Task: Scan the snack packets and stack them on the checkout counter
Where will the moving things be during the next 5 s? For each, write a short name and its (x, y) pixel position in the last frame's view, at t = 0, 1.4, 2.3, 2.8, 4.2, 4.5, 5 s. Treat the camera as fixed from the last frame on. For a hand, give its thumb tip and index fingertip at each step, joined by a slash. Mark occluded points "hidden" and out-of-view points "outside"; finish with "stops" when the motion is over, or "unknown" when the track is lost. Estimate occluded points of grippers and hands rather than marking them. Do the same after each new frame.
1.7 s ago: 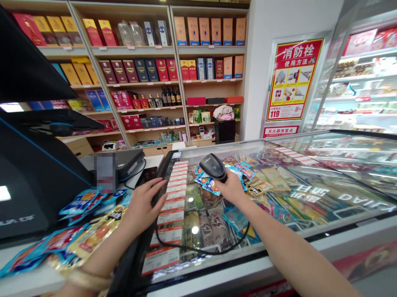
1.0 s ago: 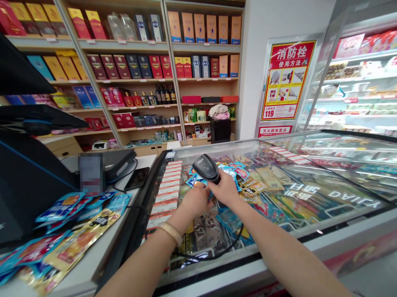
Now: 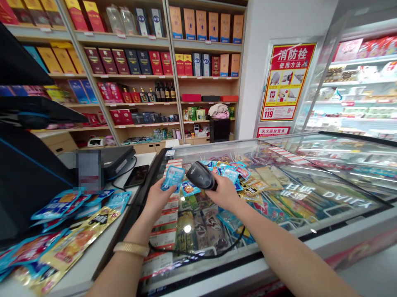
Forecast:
black handheld barcode scanner: (202, 177) (198, 184) (200, 182) stops
blue snack packet: (173, 177) (171, 176) (111, 204) hidden (73, 233) stops
blue snack packet: (189, 189) (189, 189) (189, 189) (189, 189) (172, 182) (175, 184) (169, 176)
left hand: (177, 186)/(174, 182) (162, 177)/(155, 179) (118, 197)/(118, 198) (82, 237)/(89, 234) (164, 177)/(165, 177) (172, 179)/(174, 175) (170, 179)/(166, 177)

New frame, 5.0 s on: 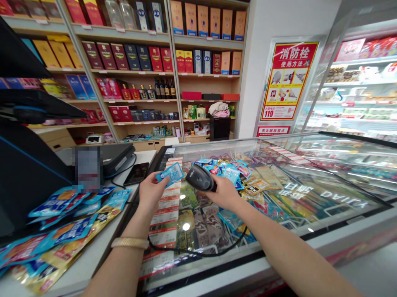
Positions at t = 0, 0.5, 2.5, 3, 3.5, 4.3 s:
black handheld barcode scanner: (202, 179) (198, 184) (208, 170) (210, 165) (208, 166) (199, 181)
blue snack packet: hidden hidden hidden (198, 172) (197, 175) (173, 174)
left hand: (171, 177)/(166, 175) (168, 175)/(164, 175) (74, 204)/(71, 183) (200, 172)/(198, 172) (200, 176)/(195, 176) (176, 179)/(169, 180)
right hand: (204, 192)/(203, 183) (205, 197)/(203, 189) (210, 183)/(208, 175) (212, 179)/(210, 173) (211, 179)/(209, 173) (204, 194)/(201, 183)

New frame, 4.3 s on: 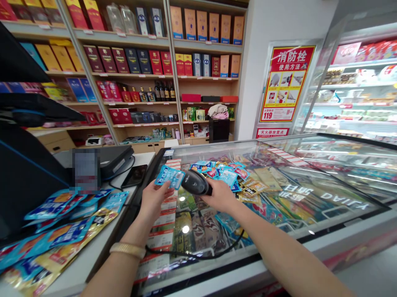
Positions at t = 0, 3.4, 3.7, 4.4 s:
black handheld barcode scanner: (197, 183) (205, 171) (205, 171) (195, 185)
gold snack packet: hidden (199, 182) (183, 179) (169, 173)
left hand: (173, 181)/(167, 183) (209, 191)/(206, 193) (173, 183)/(175, 182) (166, 181)/(165, 172)
right hand: (201, 196)/(199, 185) (206, 184)/(206, 178) (206, 184)/(205, 177) (201, 199)/(199, 191)

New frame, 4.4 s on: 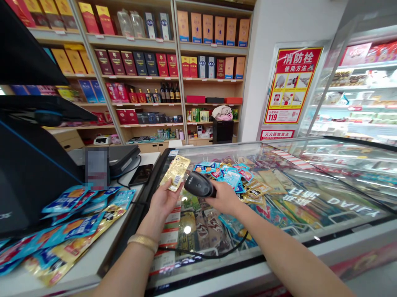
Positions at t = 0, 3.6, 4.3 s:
black handheld barcode scanner: (200, 185) (212, 167) (213, 170)
left hand: (172, 180)/(171, 172) (223, 185)/(222, 183) (187, 178)/(188, 177)
right hand: (206, 199)/(204, 191) (215, 180)/(214, 174) (215, 183)/(213, 176)

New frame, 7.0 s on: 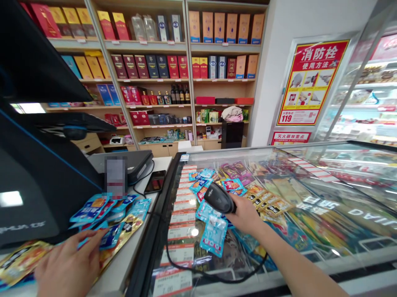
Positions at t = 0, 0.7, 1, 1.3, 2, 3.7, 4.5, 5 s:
blue snack packet: (214, 234) (216, 232) (213, 226) (189, 194) (186, 193) (153, 194) hidden hidden
left hand: (99, 249)/(108, 235) (216, 243)/(203, 232) (208, 240)/(203, 229) (190, 200)/(183, 198) (187, 194)/(182, 193) (143, 206)/(142, 196) unknown

